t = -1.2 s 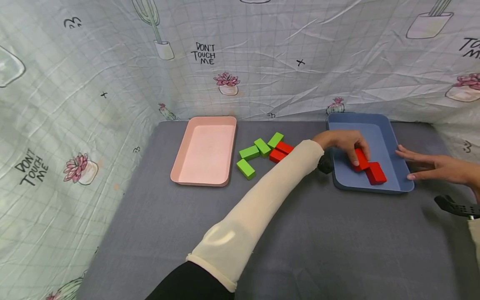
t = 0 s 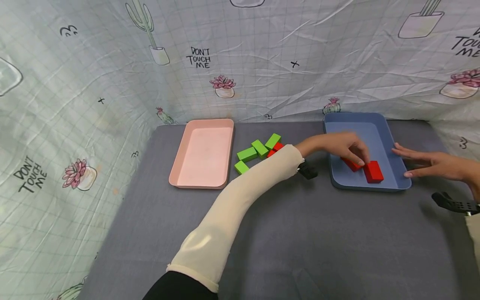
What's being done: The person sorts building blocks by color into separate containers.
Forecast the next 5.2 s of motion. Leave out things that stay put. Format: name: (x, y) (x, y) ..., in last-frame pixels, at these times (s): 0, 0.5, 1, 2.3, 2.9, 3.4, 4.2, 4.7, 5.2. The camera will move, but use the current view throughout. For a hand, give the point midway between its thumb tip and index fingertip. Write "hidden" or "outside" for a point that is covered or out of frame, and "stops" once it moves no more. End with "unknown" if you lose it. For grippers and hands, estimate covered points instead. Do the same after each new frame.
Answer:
red block: (271, 153) (271, 153) (271, 153) (271, 153) (271, 153) (275, 162) (279, 166) (280, 168) (282, 170)
left hand: (364, 165) (347, 173) (324, 169) (278, 156) (272, 158) (273, 162) (279, 168) (283, 169) (285, 172)

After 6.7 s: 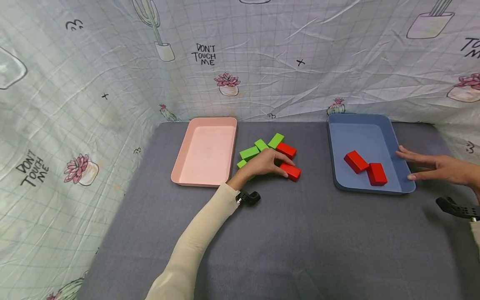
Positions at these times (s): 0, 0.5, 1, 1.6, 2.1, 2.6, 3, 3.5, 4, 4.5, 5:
red block: (290, 171) (292, 171) (292, 171) (292, 171) (296, 171) (297, 170) (299, 167) (300, 167) (302, 170) (304, 174) (306, 174)
left hand: (290, 172) (291, 172) (292, 172) (292, 172) (295, 172) (297, 171) (299, 168) (300, 167) (301, 171) (304, 174) (306, 175)

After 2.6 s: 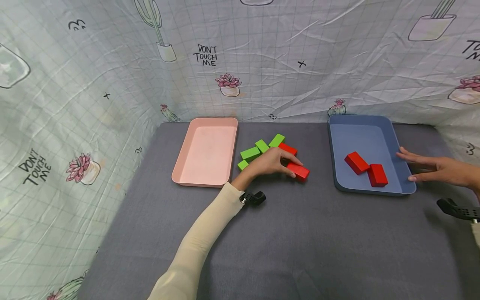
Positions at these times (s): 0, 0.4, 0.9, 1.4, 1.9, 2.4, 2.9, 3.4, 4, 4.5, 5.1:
red block: (298, 171) (299, 167) (301, 167) (302, 171) (304, 174) (306, 175) (311, 174) (314, 172) (314, 170) (314, 170) (317, 167)
left hand: (298, 172) (299, 168) (300, 168) (301, 171) (304, 175) (306, 176) (311, 174) (313, 173) (313, 171) (313, 170) (317, 168)

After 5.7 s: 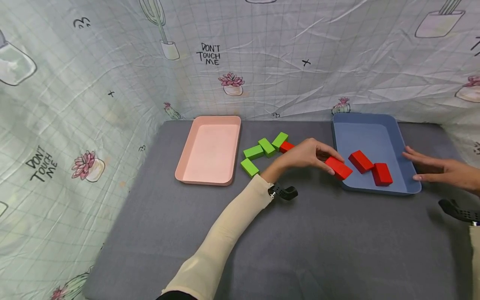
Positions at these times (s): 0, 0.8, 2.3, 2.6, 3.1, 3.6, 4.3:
red block: (338, 167) (346, 171) (359, 168) (359, 169) (362, 169) stops
left hand: (338, 168) (346, 171) (359, 168) (361, 170) (362, 171) (362, 168) (364, 166)

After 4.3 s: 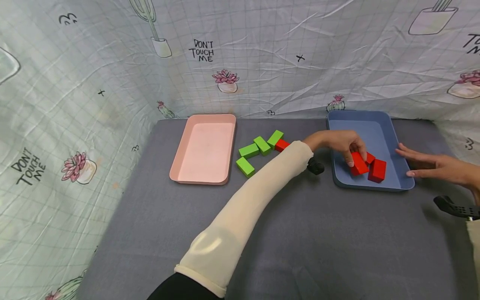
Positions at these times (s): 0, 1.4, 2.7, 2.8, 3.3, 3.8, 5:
left hand: (359, 164) (359, 170) (339, 161) (336, 162) (326, 158) (309, 147) (290, 139)

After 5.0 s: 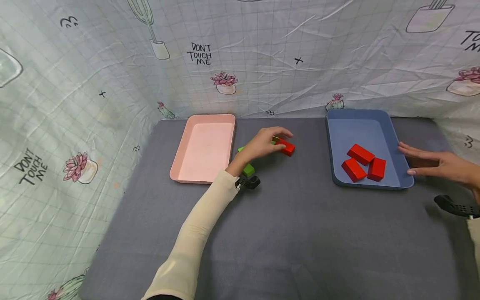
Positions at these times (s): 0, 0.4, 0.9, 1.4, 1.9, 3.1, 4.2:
red block: (285, 148) (285, 147) (285, 148) (292, 156) (297, 156) (302, 153) (306, 151)
left hand: (288, 142) (284, 143) (285, 146) (291, 154) (298, 155) (304, 151) (307, 150)

